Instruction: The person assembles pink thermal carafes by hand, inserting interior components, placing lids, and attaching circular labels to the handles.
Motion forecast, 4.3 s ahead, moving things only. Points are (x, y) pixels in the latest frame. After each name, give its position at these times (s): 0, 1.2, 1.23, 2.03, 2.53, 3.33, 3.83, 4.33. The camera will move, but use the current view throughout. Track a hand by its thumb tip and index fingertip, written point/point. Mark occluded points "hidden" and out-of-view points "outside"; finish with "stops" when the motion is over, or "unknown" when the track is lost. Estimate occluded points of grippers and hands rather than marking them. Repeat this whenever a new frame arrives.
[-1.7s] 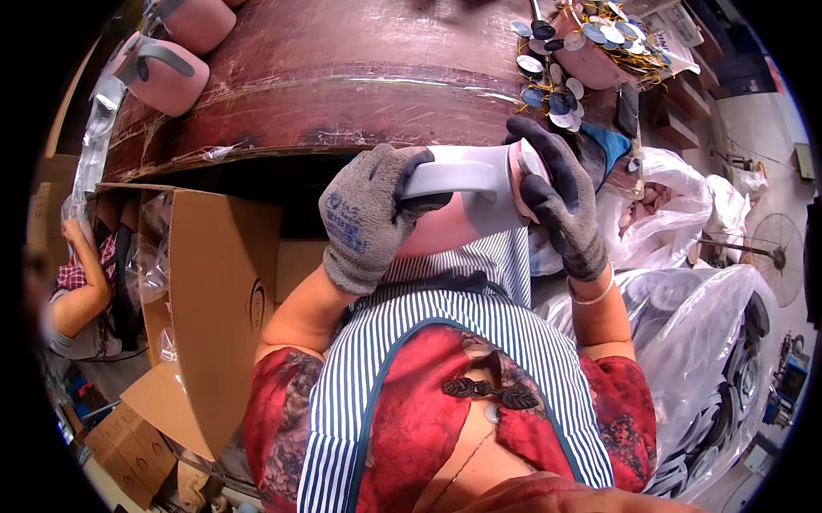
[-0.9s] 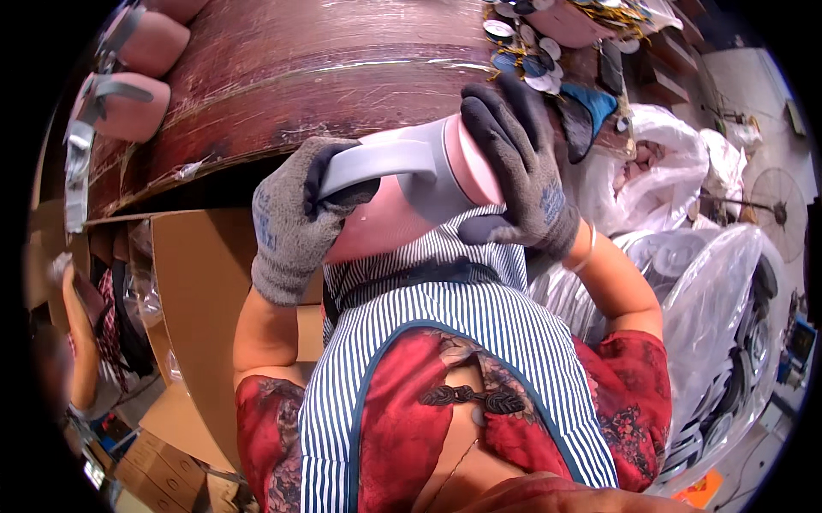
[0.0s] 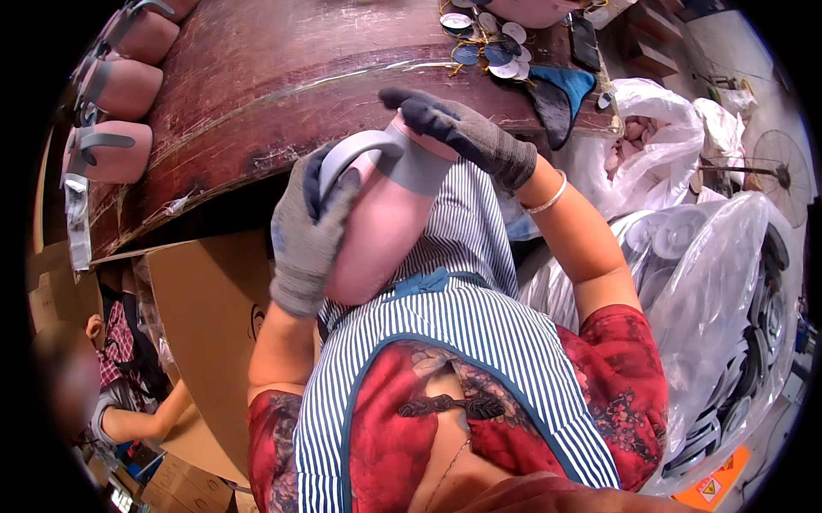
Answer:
pink carafe with grey handle: (383, 215) (368, 192) (368, 192) (388, 193) (343, 184) (374, 197) (324, 200) (354, 220)
pink lid with grey lever: (430, 132) (354, 98) (354, 98) (334, 96) (324, 96) (366, 94) hidden hidden
round label with gold string: hidden (392, 184) (391, 182) hidden hidden (369, 151) (277, 135) (288, 194)
left hand: (356, 179)/(327, 149) (338, 186)/(342, 159) (343, 186)/(345, 159) (331, 128)/(336, 92) (292, 105)/(298, 76) (362, 142)/(381, 108) (255, 144)/(254, 118) (268, 186)/(269, 187)
right hand: (415, 122)/(382, 95) (399, 166)/(390, 155) (399, 167)/(389, 154) (346, 103)/(346, 36) (510, 150)/(576, 65) (718, 331)/(742, 326) (630, 236)/(676, 211) (475, 215)/(496, 174)

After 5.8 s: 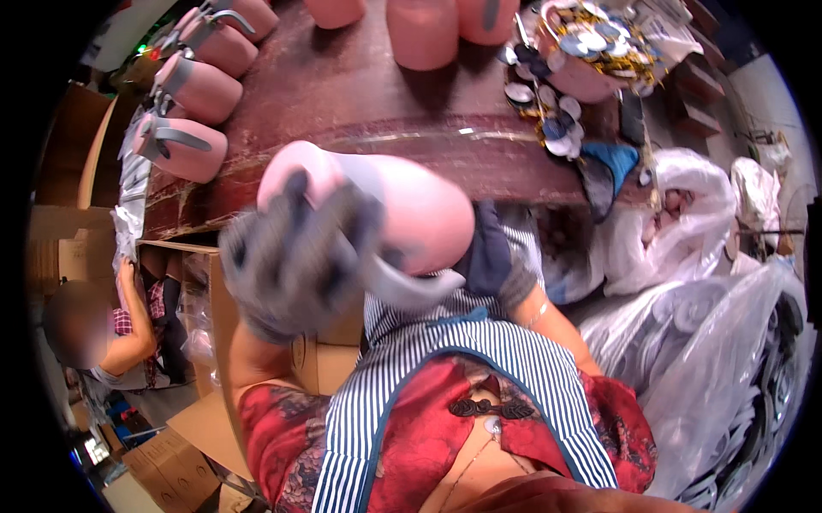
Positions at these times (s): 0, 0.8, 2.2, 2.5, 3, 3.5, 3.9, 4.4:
pink carafe with grey handle: (385, 215) (242, 40) (196, 133) stops
pink carafe with grey handle: (421, 32) (421, 32) (445, 283) (440, 286) (460, 270) (420, 245) (456, 259) (438, 247)
pink lid with grey lever: hidden hidden (505, 289) (499, 294) (516, 240) (475, 221) (493, 183) (439, 162)
left hand: (340, 226)/(341, 193) (236, 30)/(247, 9) (418, 262)/(423, 208) (425, 252)/(438, 211) (446, 254)/(449, 218) (403, 247)/(409, 203) (446, 227)/(431, 194) (388, 215)/(406, 203)
right hand: (486, 218)/(449, 204) (567, 253)/(560, 251) (512, 319)/(490, 217) (504, 345)/(469, 301) (500, 257)/(513, 186) (491, 261)/(474, 189) (490, 156)/(477, 131) (575, 128)/(574, 116)

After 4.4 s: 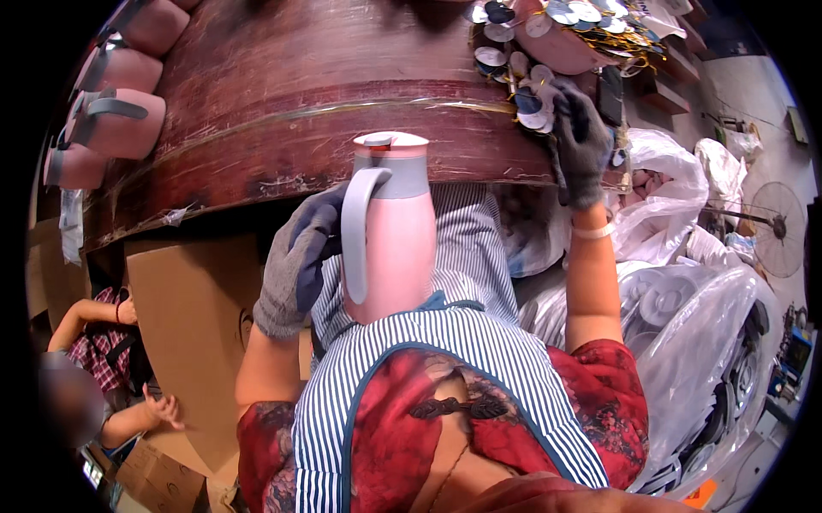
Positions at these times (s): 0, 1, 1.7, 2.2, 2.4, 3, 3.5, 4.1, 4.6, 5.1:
pink carafe with grey handle: (388, 233) (392, 230) (392, 232) (389, 229) (377, 248) (374, 215) (386, 225) (339, 235) (373, 251) (380, 229)
pink lid with grey lever: (390, 141) (393, 137) (404, 137) (386, 130) (380, 127) (361, 120) (393, 128) hidden hidden hidden
round label with gold string: (545, 103) (433, 213) (417, 207) hidden hidden hidden (353, 188) (308, 189) (275, 190) (275, 175)
grey round carafe base: hidden hidden hidden hidden hidden hidden hidden (478, 225) (476, 280) (512, 219)
left hand: (329, 210)/(350, 189) (336, 202)/(349, 194) (371, 219)/(377, 188) (344, 160)/(371, 117) (329, 178)/(340, 135) (327, 144)/(327, 101) (336, 183)/(382, 142) (265, 194)/(260, 179) (260, 203)/(268, 202) (235, 220)/(228, 209)
right hand: (557, 105)/(556, 92) (453, 207)/(445, 190) (440, 203)/(428, 190) (409, 149)/(411, 100) (363, 157)/(388, 87) (719, 358)/(748, 352) (726, 428)/(740, 432) (472, 241)/(491, 208) (446, 355)/(470, 276) (539, 278)/(511, 195)

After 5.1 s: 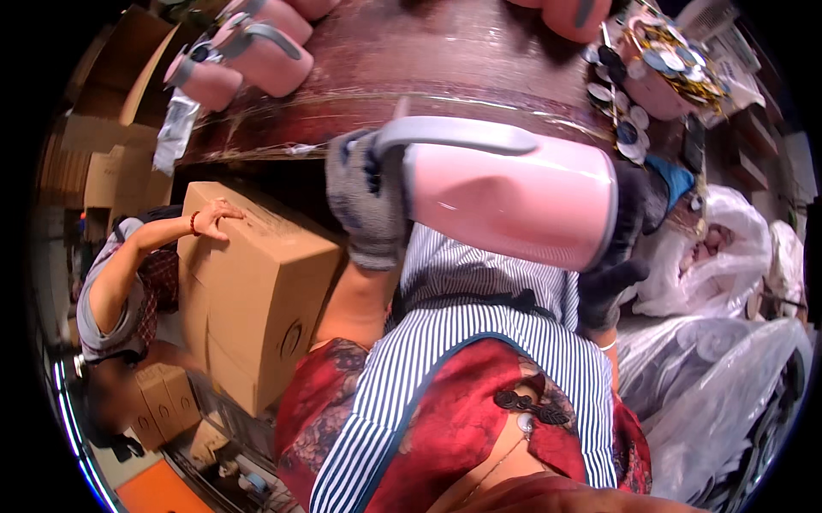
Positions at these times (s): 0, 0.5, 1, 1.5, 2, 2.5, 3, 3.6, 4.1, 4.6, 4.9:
pink carafe with grey handle: (501, 195) (477, 199) (437, 200) (455, 156) (408, 129) (280, 69) (269, 79) stops
pink carafe with grey handle: (575, 17) (575, 17) (575, 17) (575, 17) (575, 17) outside (461, 55) (465, 125) (504, 184) (473, 241) (461, 219)
pink lid with grey lever: hidden hidden hidden hidden hidden hidden hidden (712, 243) (588, 156) (554, 235) (547, 198)
round label with gold string: (415, 137) (418, 125) (385, 136) hidden hidden hidden hidden hidden hidden hidden hidden
grey round carafe base: (606, 212) (555, 214) (506, 190) (552, 154) hidden hidden hidden hidden hidden hidden hidden
left hand: (393, 138)/(385, 133) (404, 126)/(405, 133) (369, 134)/(369, 143) (338, 102)/(347, 104) (327, 87)/(307, 61) (257, 53)/(258, 26) (421, 70)/(391, 34) (414, 123)/(395, 99) (488, 206)/(472, 164) (468, 223)/(464, 178) (492, 233)/(482, 194)
right hand: (624, 258)/(606, 198) (539, 303)/(543, 195) (518, 270)/(498, 168) (551, 219)/(558, 104) (562, 141)/(519, 125) outside/(571, 0) (690, 207)/(699, 205) (710, 254)/(722, 257) (622, 191)/(638, 122) (546, 291)/(502, 191) (528, 232)/(557, 127)

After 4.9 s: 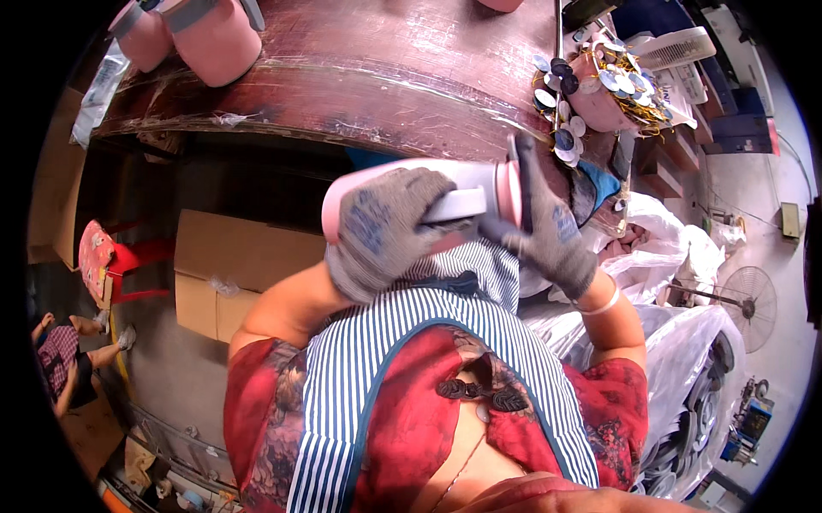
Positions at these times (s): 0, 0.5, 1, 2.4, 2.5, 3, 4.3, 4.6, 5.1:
pink carafe with grey handle: (417, 205) (446, 208) (442, 239) (436, 167) (443, 179) (439, 203) (445, 199) (460, 189) (457, 194)
pink lid with grey lever: (510, 191) (504, 211) (506, 232) (448, 100) (459, 106) (470, 129) (469, 115) (501, 118) (498, 123)
round label with gold string: hidden hidden hidden (494, 172) (519, 173) (491, 177) hidden hidden hidden
large clear plastic bag of grey bases: (681, 391) (681, 391) (681, 391) (681, 391) (681, 391) (681, 391) (681, 391) (681, 391) (633, 425)
left hand: (451, 222)/(446, 181) (450, 225)/(450, 183) (444, 216)/(447, 180) (406, 159)/(420, 150) (426, 165)/(430, 153) (440, 195)/(445, 172) (384, 111)/(409, 111) (429, 108)/(454, 91) (470, 148)/(496, 135)
right hand: (487, 223)/(529, 127) (512, 220)/(503, 157) (504, 207)/(482, 160) (498, 194)/(489, 177) (524, 183)/(529, 165) (479, 180)/(503, 167) (436, 163)/(459, 111) (494, 212)/(520, 167) (586, 341)/(608, 336)

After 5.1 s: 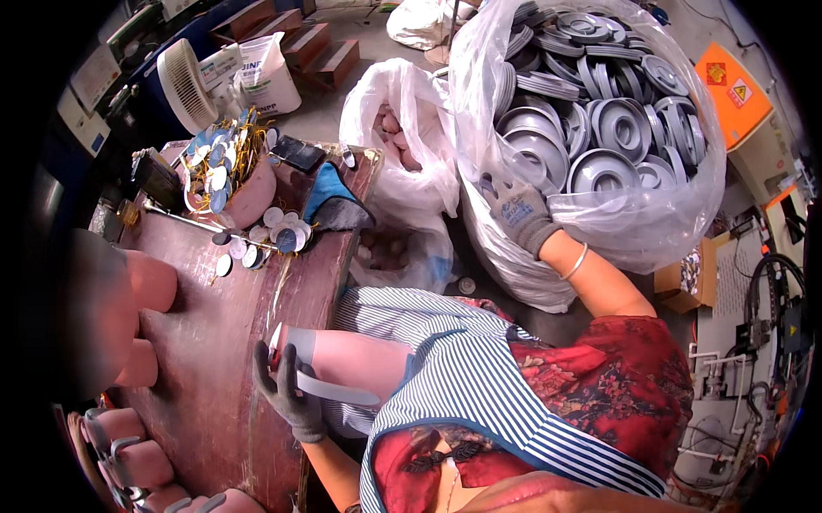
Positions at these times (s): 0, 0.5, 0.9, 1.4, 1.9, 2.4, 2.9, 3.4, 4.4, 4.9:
pink carafe with grey handle: (344, 364) (353, 366) (339, 417) (365, 388) (342, 388) (236, 471) (208, 483) stops
pink carafe with grey handle: (134, 363) (134, 363) (134, 363) (134, 363) (134, 363) (134, 363) (121, 354) (181, 351) (293, 375) (372, 388)
pink lid with grey lever: hidden hidden hidden hidden hidden hidden hidden hidden (263, 319) (345, 373)
grey round carafe base: hidden hidden (369, 307) (355, 327) (350, 309) (253, 447) hidden hidden hidden hidden
large clear plastic bag of grey bases: (588, 147) (522, 123) stops
left hand: (301, 367)/(286, 348) (302, 367)/(288, 347) (286, 466)/(279, 468) (323, 459)/(321, 456) (321, 471)/(301, 472) (214, 487)/(195, 467) (99, 382)/(86, 373) (151, 393)/(147, 395) (316, 403)/(296, 424) (354, 418)/(329, 416)
right hand: (488, 214)/(484, 185) (545, 82)/(546, 54) (383, 297)/(350, 282) (389, 340)/(343, 316) (373, 334)/(340, 330) (343, 299)/(342, 328) (335, 291)/(326, 301) (410, 147)/(408, 140) (272, 306)/(232, 279) (387, 375)/(305, 395)

